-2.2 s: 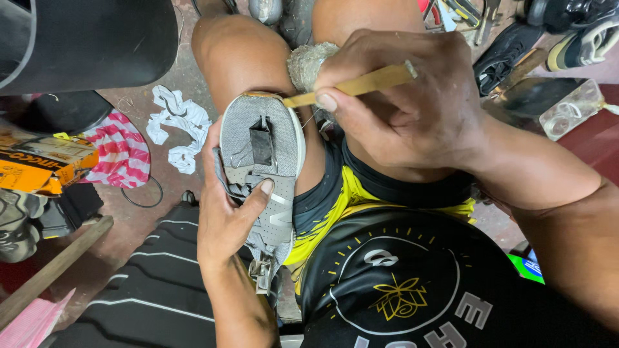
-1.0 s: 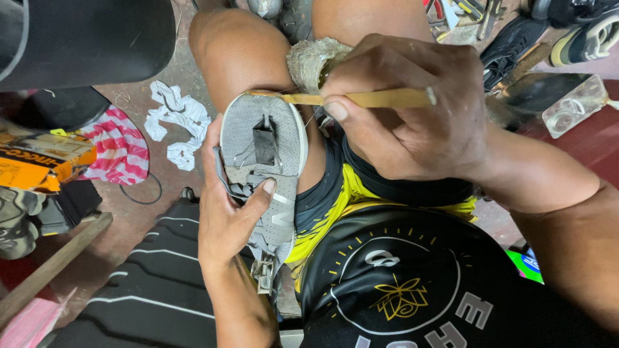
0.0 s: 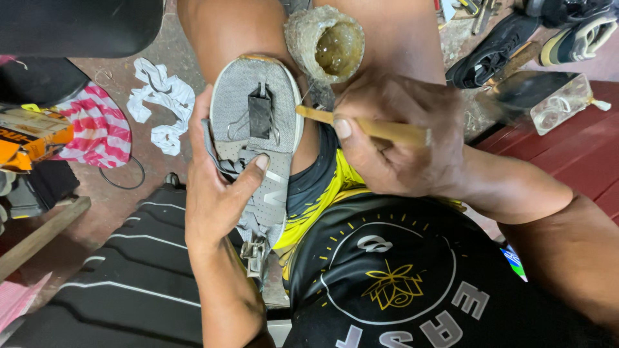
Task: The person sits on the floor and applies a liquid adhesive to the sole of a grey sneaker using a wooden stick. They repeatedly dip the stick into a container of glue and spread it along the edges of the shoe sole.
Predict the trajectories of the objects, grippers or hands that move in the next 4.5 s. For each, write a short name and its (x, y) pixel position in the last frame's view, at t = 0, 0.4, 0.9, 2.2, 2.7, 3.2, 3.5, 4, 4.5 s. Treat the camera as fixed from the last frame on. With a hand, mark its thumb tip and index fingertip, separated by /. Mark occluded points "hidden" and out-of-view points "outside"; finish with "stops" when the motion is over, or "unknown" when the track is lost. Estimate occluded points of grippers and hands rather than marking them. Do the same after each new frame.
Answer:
grey sneaker with binder clips: (257, 150) (256, 150) (253, 149) (242, 166) (239, 168) (242, 168) (249, 163) (253, 156) (255, 154)
flat wooden stick: (364, 126) (355, 123) (367, 102) (474, 7) (351, 73) (370, 24) outside (375, 17) (342, 9)
left hand: (265, 162)/(210, 88) (264, 163)/(210, 88) (259, 162)/(212, 91) (248, 174)/(200, 105) (247, 163)/(199, 105) (250, 172)/(202, 105) (256, 168)/(213, 95) (259, 163)/(214, 87) (263, 162)/(218, 84)
right hand: (335, 116)/(349, 112) (329, 120)/(349, 120) (335, 106)/(348, 107) (438, 22)/(427, 16) (363, 86)/(337, 55) (368, 39)/(355, 28) (407, 5)/(391, 2) (347, 34)/(339, 27) (330, 27)/(335, 19)

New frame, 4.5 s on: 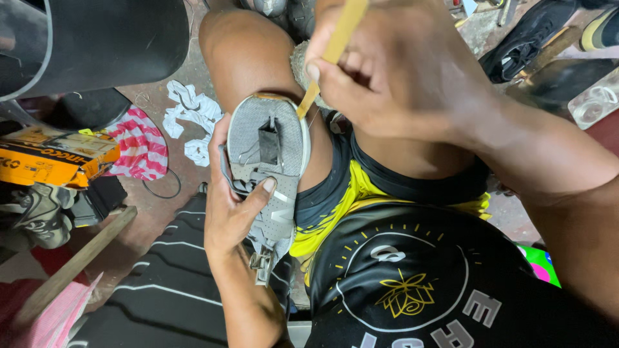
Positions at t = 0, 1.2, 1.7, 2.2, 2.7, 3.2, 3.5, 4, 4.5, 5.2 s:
flat wooden stick: (332, 53) (302, 46) (368, 69) (331, 70) (315, 61) (296, 50) (320, 53) (338, 66) (317, 57) (321, 66)
right hand: (322, 70)/(326, 62) (296, 42)/(289, 31) (368, 60)/(363, 60) (304, 64)/(310, 79) (292, 62)/(297, 69) (290, 48)/(289, 48) (300, 48)/(305, 63) (305, 65)/(310, 72) (301, 46)/(310, 62) (304, 76)/(316, 79)

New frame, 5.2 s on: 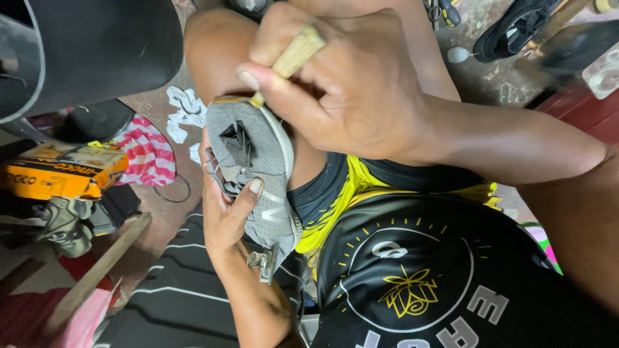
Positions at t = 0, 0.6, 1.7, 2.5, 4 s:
flat wooden stick: (285, 66) (404, 61) (340, 62) (336, 50) (258, 37)
left hand: (262, 185)/(213, 122) (254, 189)/(204, 137) (257, 188)/(212, 135) (262, 184)/(221, 121) (265, 181)/(217, 117)
right hand: (269, 77)/(282, 79) (366, 76)/(373, 47) (318, 74)/(328, 70) (303, 49)/(317, 58) (232, 29)/(254, 45)

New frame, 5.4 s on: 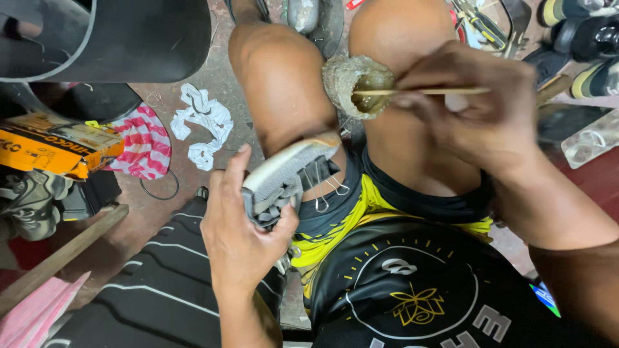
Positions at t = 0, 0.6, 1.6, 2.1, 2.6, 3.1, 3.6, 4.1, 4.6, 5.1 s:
grey sneaker with binder clips: (287, 182) (306, 182) (300, 173) (302, 172) (303, 172) (303, 176) (292, 179) (296, 181) (300, 177) (303, 174)
flat wooden stick: (421, 92) (479, 119) (434, 149) (425, 150) (443, 153) (464, 151) (381, 102) (391, 83) (476, 145) (448, 152)
left hand: (288, 203)/(242, 148) (290, 184)/(276, 156) (282, 165)/(271, 155) (285, 165)/(271, 156) (287, 165)/(274, 154) (282, 170)/(271, 157) (275, 174)/(268, 165) (279, 174)/(272, 163) (282, 169)/(271, 157) (284, 168)/(274, 157)
right hand: (394, 93)/(406, 86) (507, 102)/(494, 94) (410, 163)/(412, 142) (392, 162)/(401, 145) (405, 147)/(415, 140) (439, 142)/(440, 142) (355, 104)/(365, 90) (382, 99)/(384, 87) (468, 160)/(454, 144) (410, 161)/(412, 146)

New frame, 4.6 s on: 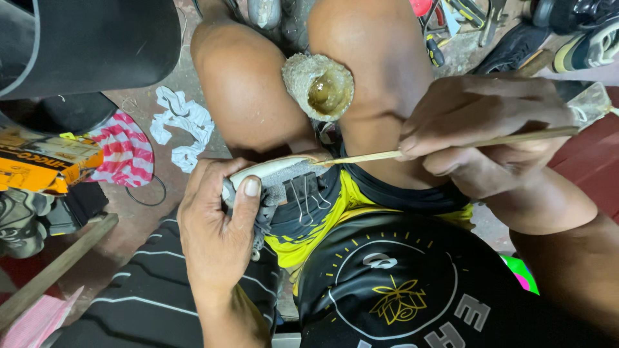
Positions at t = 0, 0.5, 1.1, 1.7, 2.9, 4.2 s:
flat wooden stick: (445, 147) (418, 154) (425, 154) (416, 162) (421, 174) (433, 143)
right hand: (436, 165)/(423, 145) (378, 166)/(380, 150) (390, 169)/(389, 149) (377, 161)/(381, 157) (385, 190)/(381, 165) (416, 155)/(412, 140)

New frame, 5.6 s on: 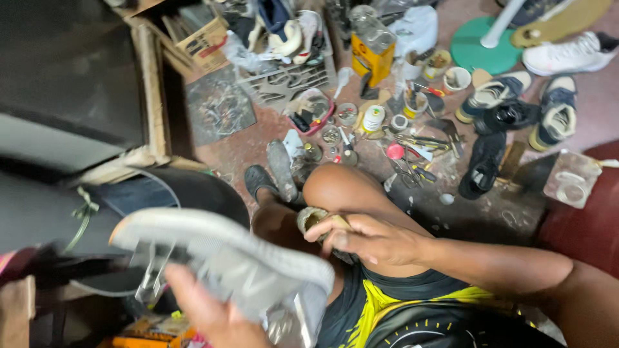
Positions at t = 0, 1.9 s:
crusty glue jar: (312, 221) (284, 314)
left hand: (224, 264)/(203, 236) (289, 306)/(265, 311)

